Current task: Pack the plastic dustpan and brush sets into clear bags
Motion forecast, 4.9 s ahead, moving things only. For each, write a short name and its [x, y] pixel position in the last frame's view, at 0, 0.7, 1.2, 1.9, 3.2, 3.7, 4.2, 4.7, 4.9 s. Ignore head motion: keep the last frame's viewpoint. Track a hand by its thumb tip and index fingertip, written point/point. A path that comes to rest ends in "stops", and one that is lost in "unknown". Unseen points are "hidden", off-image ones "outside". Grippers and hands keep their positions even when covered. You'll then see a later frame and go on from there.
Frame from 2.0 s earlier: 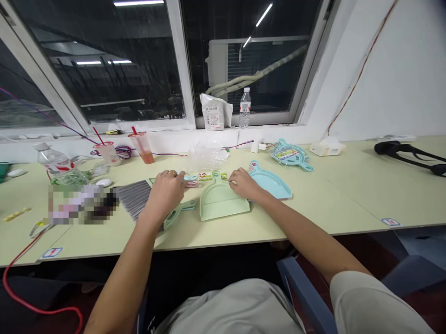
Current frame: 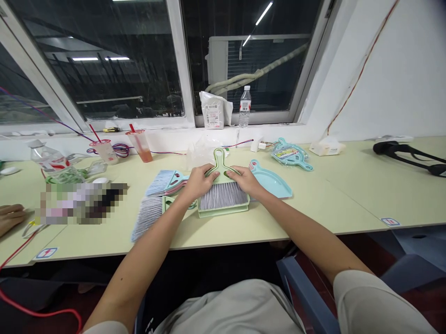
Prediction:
green brush with grey bristles: [222, 183] [229, 168] [239, 160] [234, 163] [233, 167] [231, 170] [226, 166] [208, 165] [199, 159]
green dustpan: [223, 195] [228, 175] [235, 160] [232, 161] [232, 167] [230, 170] [226, 170] [210, 169] [201, 162]
yellow printed label card: hidden hidden hidden [203, 177] [231, 177] [228, 177] [224, 167] [203, 164] [193, 159]
left hand: [218, 172]/[216, 176] [209, 161]/[210, 165] unknown
right hand: [226, 171]/[223, 174] [237, 162]/[236, 164] [248, 159]/[249, 159] [244, 160]/[246, 160] [239, 164]/[240, 163] [235, 171]/[238, 169] [235, 167]/[237, 163] [227, 158]/[227, 160] [235, 151]/[234, 154]

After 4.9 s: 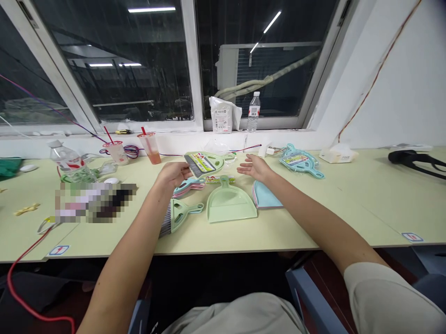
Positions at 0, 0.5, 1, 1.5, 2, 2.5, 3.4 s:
green brush with grey bristles: [208, 162] [198, 161] [196, 164] [201, 164] [208, 168] [209, 165] [212, 171]
green dustpan: [210, 166] [200, 164] [199, 167] [203, 167] [210, 171] [211, 167] [214, 174]
yellow printed label card: [202, 162] [192, 161] [191, 165] [195, 165] [202, 169] [203, 166] [205, 172]
clear plastic bag: hidden hidden hidden [234, 151] [251, 161] [245, 166] [244, 170]
left hand: [192, 167]/[194, 161] [181, 166]/[181, 159] [181, 168]/[181, 163] [185, 168]/[186, 162] [191, 170]/[194, 165] [192, 168]/[194, 164] [194, 172]/[195, 168]
right hand: [244, 156]/[243, 158] [222, 155]/[227, 154] unknown

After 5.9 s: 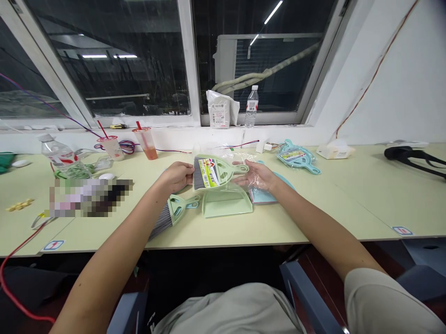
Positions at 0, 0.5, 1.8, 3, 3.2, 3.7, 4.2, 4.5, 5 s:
green brush with grey bristles: [216, 172] [224, 170] [223, 174] [225, 176] [225, 176] [223, 166] [224, 167] [224, 173] [225, 171]
green dustpan: [217, 174] [225, 173] [224, 177] [226, 178] [226, 178] [224, 168] [225, 169] [225, 175] [226, 174]
yellow printed label card: [209, 173] [217, 170] [216, 175] [218, 177] [218, 176] [216, 166] [217, 167] [216, 175] [218, 172]
clear plastic bag: [240, 176] [241, 176] [234, 178] [230, 179] [230, 178] [227, 170] [227, 171] stops
left hand: [198, 171]/[200, 166] [203, 168]/[209, 164] [203, 170]/[206, 169] [201, 162]/[203, 163] [201, 162]/[203, 164] [202, 168]/[209, 165] [201, 173]/[203, 172] [202, 168]/[202, 169] [195, 166]/[194, 166]
right hand: [243, 161]/[233, 163] [247, 160]/[238, 163] [247, 158]/[238, 165] [244, 155]/[256, 168] [246, 155]/[257, 167] stops

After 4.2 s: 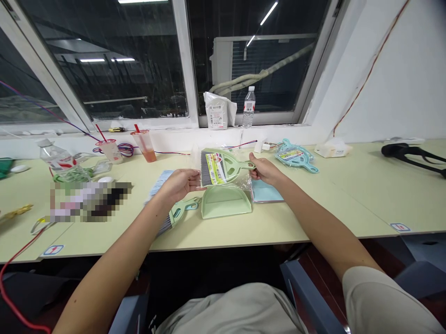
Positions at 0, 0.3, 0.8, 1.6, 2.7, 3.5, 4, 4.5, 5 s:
green brush with grey bristles: [222, 168] [223, 174] [224, 172] [220, 164] [226, 182] [222, 190] [222, 188] [220, 183] [220, 182]
green dustpan: [224, 170] [224, 176] [225, 175] [221, 165] [226, 184] [222, 193] [222, 191] [220, 186] [220, 185]
yellow printed label card: [215, 168] [215, 176] [217, 173] [215, 159] [224, 175] [223, 183] [222, 180] [219, 176] [220, 174]
clear plastic bag: [225, 172] [225, 177] [224, 175] [221, 166] [226, 186] [223, 192] [223, 190] [221, 186] [222, 185]
left hand: [200, 174]/[201, 173] [201, 169]/[200, 170] [194, 167]/[193, 167] [198, 158]/[194, 156] [206, 163]/[206, 171] [214, 172]/[204, 171] [212, 171]/[202, 169] [207, 167]/[196, 166] [206, 166]/[196, 166]
right hand: [249, 151]/[252, 166] [245, 154]/[251, 168] [247, 154]/[252, 167] [248, 171]/[256, 179] [240, 161]/[238, 167] [235, 174]/[230, 174] [234, 173]/[231, 176] [239, 166]/[236, 165] [232, 171]/[233, 171]

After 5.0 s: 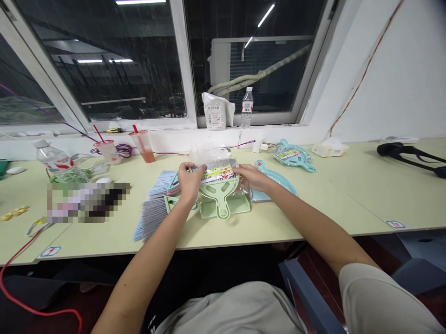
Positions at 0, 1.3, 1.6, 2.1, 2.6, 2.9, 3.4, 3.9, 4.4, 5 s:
green brush with grey bristles: [219, 182] [230, 173] [242, 172] [231, 169] [226, 174] [226, 175] [226, 184] [225, 178] [221, 171] [216, 154]
green dustpan: [219, 185] [230, 174] [243, 174] [232, 172] [227, 177] [227, 178] [227, 187] [225, 180] [222, 174] [218, 155]
yellow printed label card: [218, 173] [227, 166] [237, 167] [228, 163] [223, 168] [223, 168] [216, 176] [221, 171] [218, 166] [210, 153]
clear plastic bag: [220, 185] [229, 176] [240, 176] [229, 173] [225, 178] [225, 179] [224, 188] [224, 180] [221, 174] [215, 156]
left hand: [204, 166]/[194, 166] [208, 164]/[205, 161] [218, 168]/[216, 169] [208, 163]/[197, 161] [205, 161]/[199, 170] [204, 165]/[198, 173] [205, 166]/[199, 176] [201, 163]/[195, 176] [196, 162]/[193, 174] [196, 156]/[195, 169]
right hand: [230, 171]/[232, 171] [242, 160]/[240, 162] [248, 157]/[243, 160] [243, 158]/[241, 160] [238, 160]/[238, 162] [241, 155]/[239, 162] [211, 167]/[212, 172] [237, 158]/[237, 160] [234, 148]/[236, 148] [233, 166]/[234, 163]

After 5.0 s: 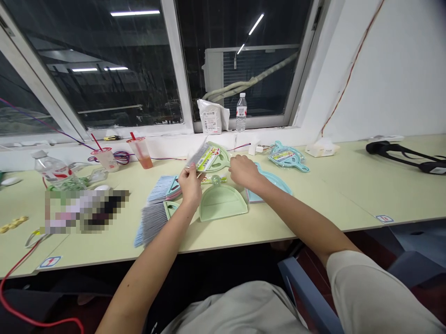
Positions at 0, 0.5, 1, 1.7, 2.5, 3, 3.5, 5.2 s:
green brush with grey bristles: [213, 159] [249, 146] [244, 160] [243, 163] [243, 163] [243, 163] [243, 163] hidden
green dustpan: [215, 160] [250, 148] [246, 162] [245, 164] [245, 164] [245, 164] [245, 164] hidden
yellow printed label card: [207, 159] [245, 146] [241, 160] [240, 163] [240, 163] [240, 163] [240, 163] hidden
clear plastic bag: [212, 161] [248, 148] [244, 161] [243, 163] [243, 163] [243, 163] [243, 163] hidden
green brush with grey bristles: [169, 211] [169, 211] [169, 211] [169, 211] [171, 214] [197, 202] [223, 190] hidden
left hand: [194, 161]/[194, 174] [209, 168]/[210, 176] [201, 166]/[202, 175] [191, 176]/[194, 175] [187, 202]/[190, 203] unknown
right hand: [230, 170]/[231, 167] [260, 151]/[260, 146] [260, 159]/[256, 154] [248, 154]/[243, 155] [233, 188]/[227, 189] [228, 178]/[227, 179] [222, 182]/[221, 178] unknown

